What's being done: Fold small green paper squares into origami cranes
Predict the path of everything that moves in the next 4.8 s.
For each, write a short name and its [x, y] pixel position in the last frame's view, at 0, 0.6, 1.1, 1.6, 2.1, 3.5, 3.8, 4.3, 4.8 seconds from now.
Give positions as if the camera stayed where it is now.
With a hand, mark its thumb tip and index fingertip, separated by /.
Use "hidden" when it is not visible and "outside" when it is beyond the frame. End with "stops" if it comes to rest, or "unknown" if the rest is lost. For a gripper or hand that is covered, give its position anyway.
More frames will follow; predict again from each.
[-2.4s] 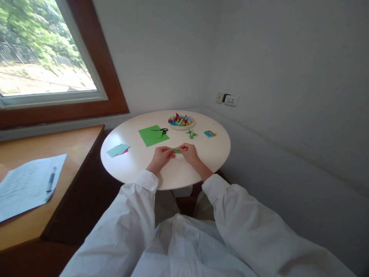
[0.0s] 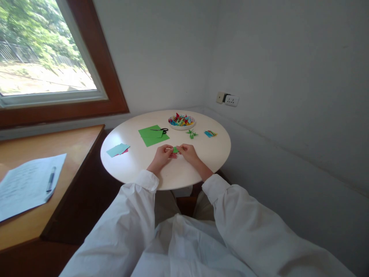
small green folded origami paper: [175, 150] [177, 148] [177, 144] [176, 138] stops
left hand: [176, 148]/[174, 149] [176, 151]/[175, 150] [178, 146]/[176, 144] [177, 137]/[174, 138] [177, 137]/[175, 137] [176, 137]/[175, 139] [176, 137]/[174, 139] [175, 138]/[173, 139] [177, 136]/[172, 137]
right hand: [176, 147]/[178, 152] [177, 146]/[179, 146] [178, 146]/[178, 144] [177, 137]/[177, 138] stops

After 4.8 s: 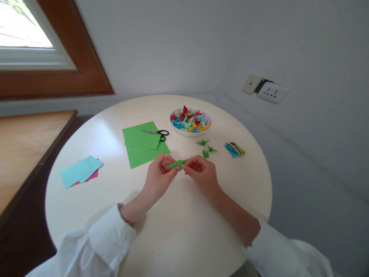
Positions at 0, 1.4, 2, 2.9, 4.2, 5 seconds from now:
left hand: [184, 167]/[174, 163] [185, 167]/[181, 173] [184, 166]/[180, 172] [178, 164]/[174, 166] [183, 166]/[182, 165] [182, 168]/[181, 163]
right hand: [181, 166]/[186, 167] [181, 165]/[187, 162] [182, 164]/[185, 160] [174, 173]/[178, 176] [178, 171]/[178, 172] [178, 170]/[181, 171]

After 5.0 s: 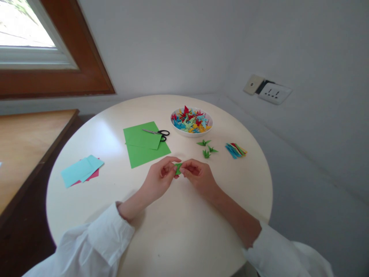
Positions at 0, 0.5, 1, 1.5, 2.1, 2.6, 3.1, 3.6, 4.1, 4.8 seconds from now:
right hand: [179, 170]/[181, 171] [179, 170]/[181, 170] [179, 169]/[184, 168] [182, 165]/[184, 161] [182, 165]/[182, 159] [181, 166]/[180, 164] [183, 165]/[181, 166] stops

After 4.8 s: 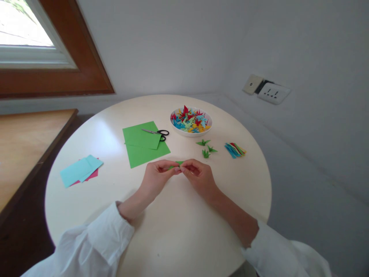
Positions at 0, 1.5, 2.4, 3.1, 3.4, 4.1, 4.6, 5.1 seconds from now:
right hand: [181, 168]/[180, 169] [183, 163]/[183, 159] [175, 175]/[183, 174] [177, 174]/[177, 170] [178, 173]/[178, 172] [179, 170]/[180, 170] stops

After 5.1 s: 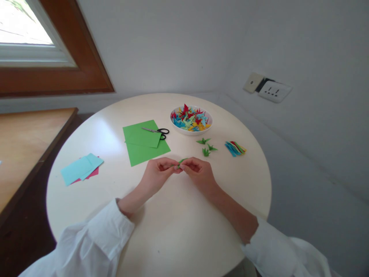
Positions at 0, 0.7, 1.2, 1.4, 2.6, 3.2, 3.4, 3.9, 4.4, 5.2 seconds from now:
small green folded origami paper: [180, 162] [182, 163] [182, 163] [182, 163] [185, 173] [188, 170] [187, 172] [185, 172] [182, 162] [179, 165]
left hand: [183, 167]/[181, 166] [183, 168]/[180, 168] [185, 168]/[181, 168] [185, 168]/[181, 167] [188, 175]/[184, 181] [187, 173]/[178, 184] [185, 171]/[176, 185] [184, 171]/[179, 185] [181, 163]/[178, 175] [179, 167]/[177, 178]
right hand: [179, 166]/[180, 167] [179, 167]/[180, 169] [180, 166]/[188, 163] [181, 166]/[188, 162] [181, 165]/[190, 176] [179, 166]/[188, 179] [180, 165]/[187, 180] [182, 164]/[187, 179] [189, 154]/[186, 168] [180, 164]/[181, 166]

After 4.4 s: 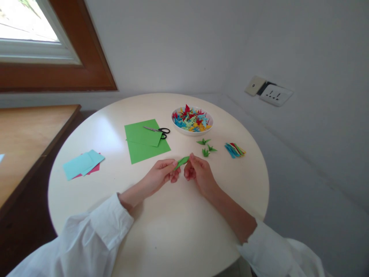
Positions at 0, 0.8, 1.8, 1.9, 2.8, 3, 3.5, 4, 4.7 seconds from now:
left hand: [181, 162]/[178, 174] [179, 166]/[176, 177] [176, 166]/[176, 169] [176, 165]/[175, 166] [180, 166]/[178, 167] [179, 164]/[177, 164] [178, 164]/[175, 160] [179, 163]/[178, 162] [177, 164]/[178, 163]
right hand: [189, 154]/[186, 168] [180, 163]/[181, 165] [180, 166]/[179, 166] [181, 166]/[181, 167] [183, 166]/[181, 166] stops

